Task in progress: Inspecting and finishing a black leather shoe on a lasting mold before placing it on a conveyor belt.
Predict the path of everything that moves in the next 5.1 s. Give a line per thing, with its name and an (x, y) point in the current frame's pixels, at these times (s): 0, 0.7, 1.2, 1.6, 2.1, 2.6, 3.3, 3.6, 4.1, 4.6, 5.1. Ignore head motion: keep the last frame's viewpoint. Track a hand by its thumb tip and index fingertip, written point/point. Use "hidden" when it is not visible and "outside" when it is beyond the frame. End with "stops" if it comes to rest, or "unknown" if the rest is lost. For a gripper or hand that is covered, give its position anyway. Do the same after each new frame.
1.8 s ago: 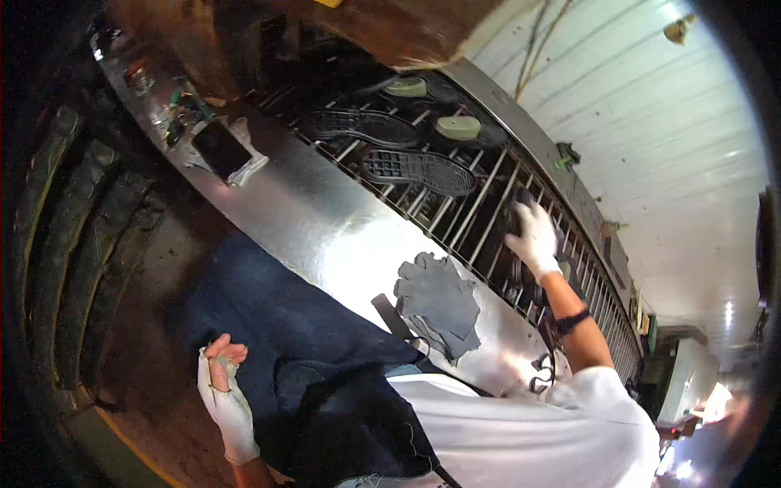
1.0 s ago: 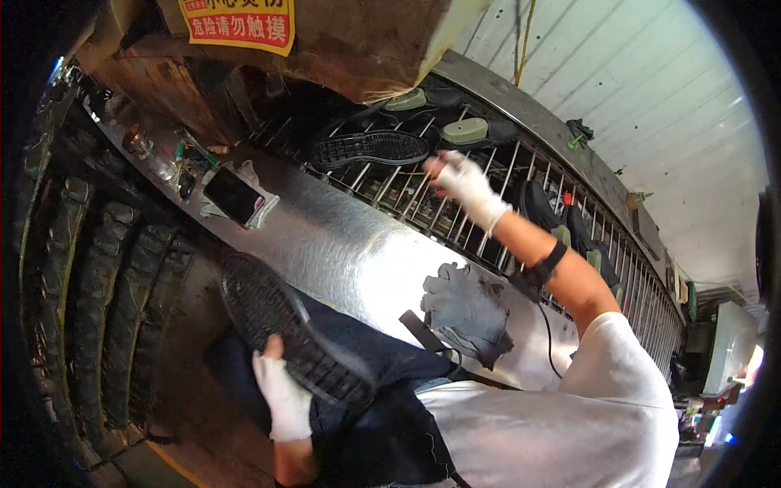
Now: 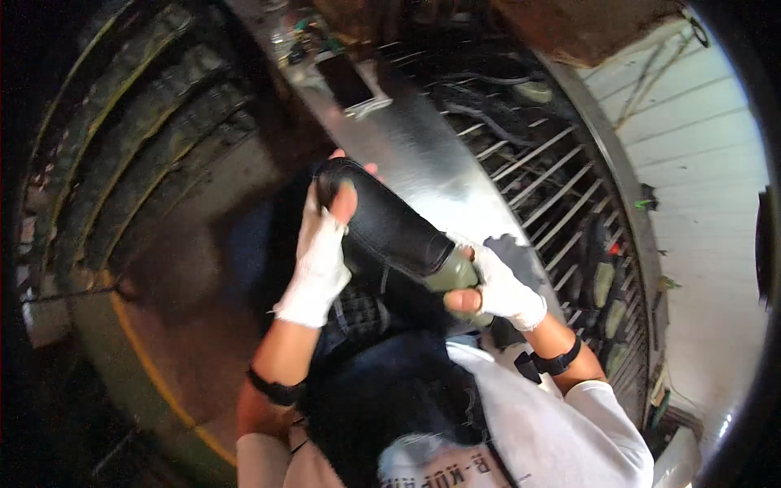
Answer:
black rubber sole: (359, 310) (322, 236) (282, 169) (307, 166) (284, 198) (283, 255) (389, 177) (356, 223) (320, 240) (316, 211) (338, 247)
black leather upper on green last: (397, 238) (407, 216) (328, 261) (337, 264) (290, 293) (302, 335) (429, 257) (399, 272) (359, 253) (357, 214) (331, 203)
left hand: (338, 185)/(346, 161) (292, 164)/(302, 143) (218, 167)/(296, 129) (229, 168)/(316, 134) (278, 320)/(215, 190) (236, 334)/(250, 228) (411, 271)/(366, 164) (408, 270)/(352, 156) (382, 278)/(282, 192) (376, 296)/(314, 218) (300, 288)/(305, 254)
right hand: (463, 282)/(450, 247) (455, 192)/(410, 206) (393, 239)/(362, 269) (403, 243)/(374, 275) (345, 284)/(345, 306) (358, 309)/(331, 261) (426, 242)/(406, 84) (410, 255)/(376, 162) (418, 313)/(406, 233) (392, 314)/(410, 202) (343, 197)/(343, 169)

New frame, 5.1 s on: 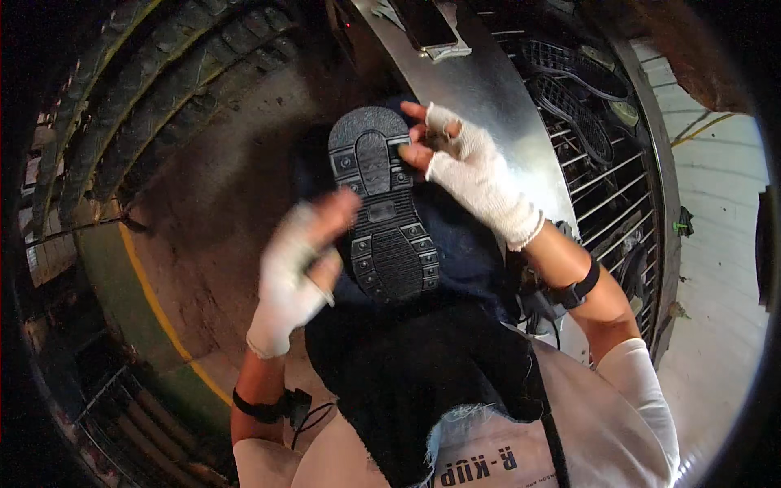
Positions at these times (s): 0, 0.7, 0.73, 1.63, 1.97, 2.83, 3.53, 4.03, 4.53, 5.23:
black rubber sole: (383, 205) (370, 186) (367, 175) (358, 152) (450, 296) hidden hidden hidden hidden hidden
black leather upper on green last: (414, 164) (366, 170) (366, 164) (359, 129) (493, 261) (644, 273) stops
black rubber sole: (574, 120) (574, 120) (574, 120) (574, 120) (574, 120) (604, 143) (413, 197) (405, 187) (409, 183) (407, 276)
black leather upper on green last: (624, 115) (624, 115) (624, 115) (624, 115) (624, 115) (624, 115) (624, 115) (624, 115) (627, 134) (504, 221)
black rubber sole: (576, 70) (576, 70) (576, 70) (576, 70) (576, 70) (576, 70) (576, 70) (574, 85) (581, 139) (581, 139)
left hand: (339, 254)/(350, 216) (369, 220)/(356, 173) (373, 197)/(350, 153) (365, 177)/(339, 117) (508, 289)/(503, 160) (358, 182)/(364, 169) (382, 200)/(386, 189) (383, 210)/(387, 196) (388, 208)/(390, 194) (429, 139)/(421, 101)
right hand: (403, 152)/(402, 116) (407, 205)/(410, 175) (400, 182)/(404, 161) (374, 153)/(355, 105) (557, 144)/(486, 156) (561, 157)/(570, 127) (573, 138)/(577, 136) (593, 138)/(601, 108) (637, 142)/(623, 150) (549, 235)/(508, 214)

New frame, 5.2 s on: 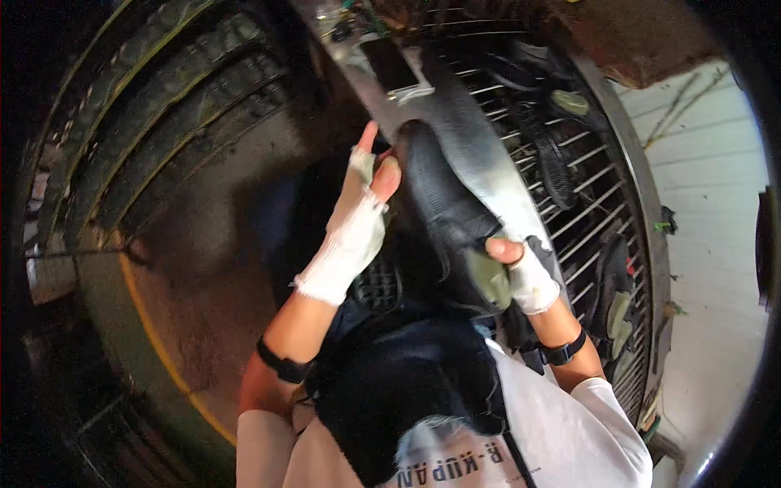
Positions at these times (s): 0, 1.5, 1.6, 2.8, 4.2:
black rubber sole: (376, 278) (319, 161) (318, 161) (315, 226) (356, 243)
black leather upper on green last: (449, 220) (350, 240) (349, 239) (338, 294) (387, 316)
left hand: (382, 160)/(383, 134) (265, 149)/(336, 126) (265, 150)/(336, 126) (267, 299)/(288, 200) (412, 314)/(342, 248)
right hand: (502, 235)/(469, 225) (406, 208)/(368, 249) (406, 208)/(368, 249) (395, 292)/(373, 257) (439, 273)/(443, 227)

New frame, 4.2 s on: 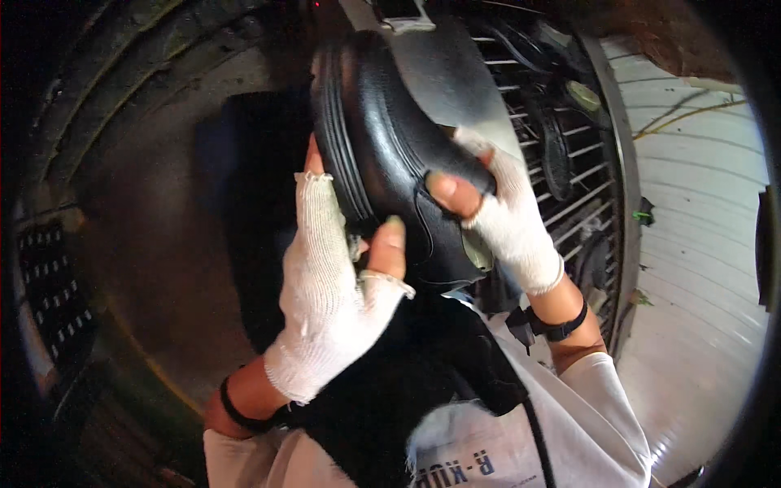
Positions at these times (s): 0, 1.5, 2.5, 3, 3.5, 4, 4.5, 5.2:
black rubber sole: (336, 146) (324, 108) (434, 84) hidden hidden hidden hidden hidden
black leather upper on green last: (409, 171) (331, 113) (469, 85) (592, 229) (590, 260) stops
black rubber sole: (550, 144) (550, 144) (550, 144) (550, 144) (474, 137) (351, 148) (364, 162) (343, 164)
black leather upper on green last: (585, 99) (585, 99) (585, 99) (585, 99) (585, 99) (571, 120) (495, 145) (439, 118)
left hand: (397, 232)/(323, 135) (322, 118)/(305, 92) (496, 257)/(578, 223) (249, 138)/(259, 133) (349, 115)/(374, 135) (339, 132)/(328, 126) (360, 68)/(370, 63) (345, 69)/(342, 55)
right hand: (437, 185)/(441, 143) (341, 123)/(352, 98) (530, 123)/(499, 136) (585, 230)/(603, 225) (507, 151)/(519, 100) (593, 116)/(582, 119) (523, 178)/(502, 163) (482, 107)/(431, 125)

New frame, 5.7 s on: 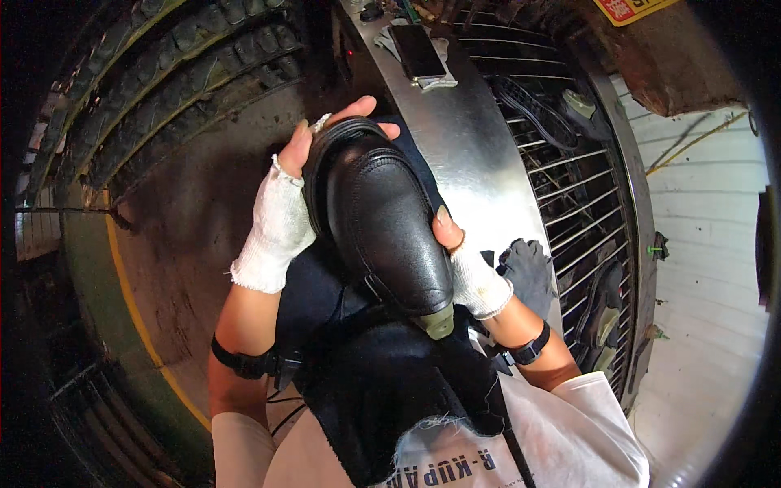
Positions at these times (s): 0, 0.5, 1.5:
black rubber sole: (342, 134) (349, 148) (347, 202)
black leather upper on green last: (388, 232) (386, 233) (386, 278)
left hand: (297, 112)/(368, 101) (296, 130)/(367, 121) (277, 264)/(317, 175)
right hand: (440, 204)/(387, 223) (437, 209)/(386, 244) (425, 288)/(406, 238)

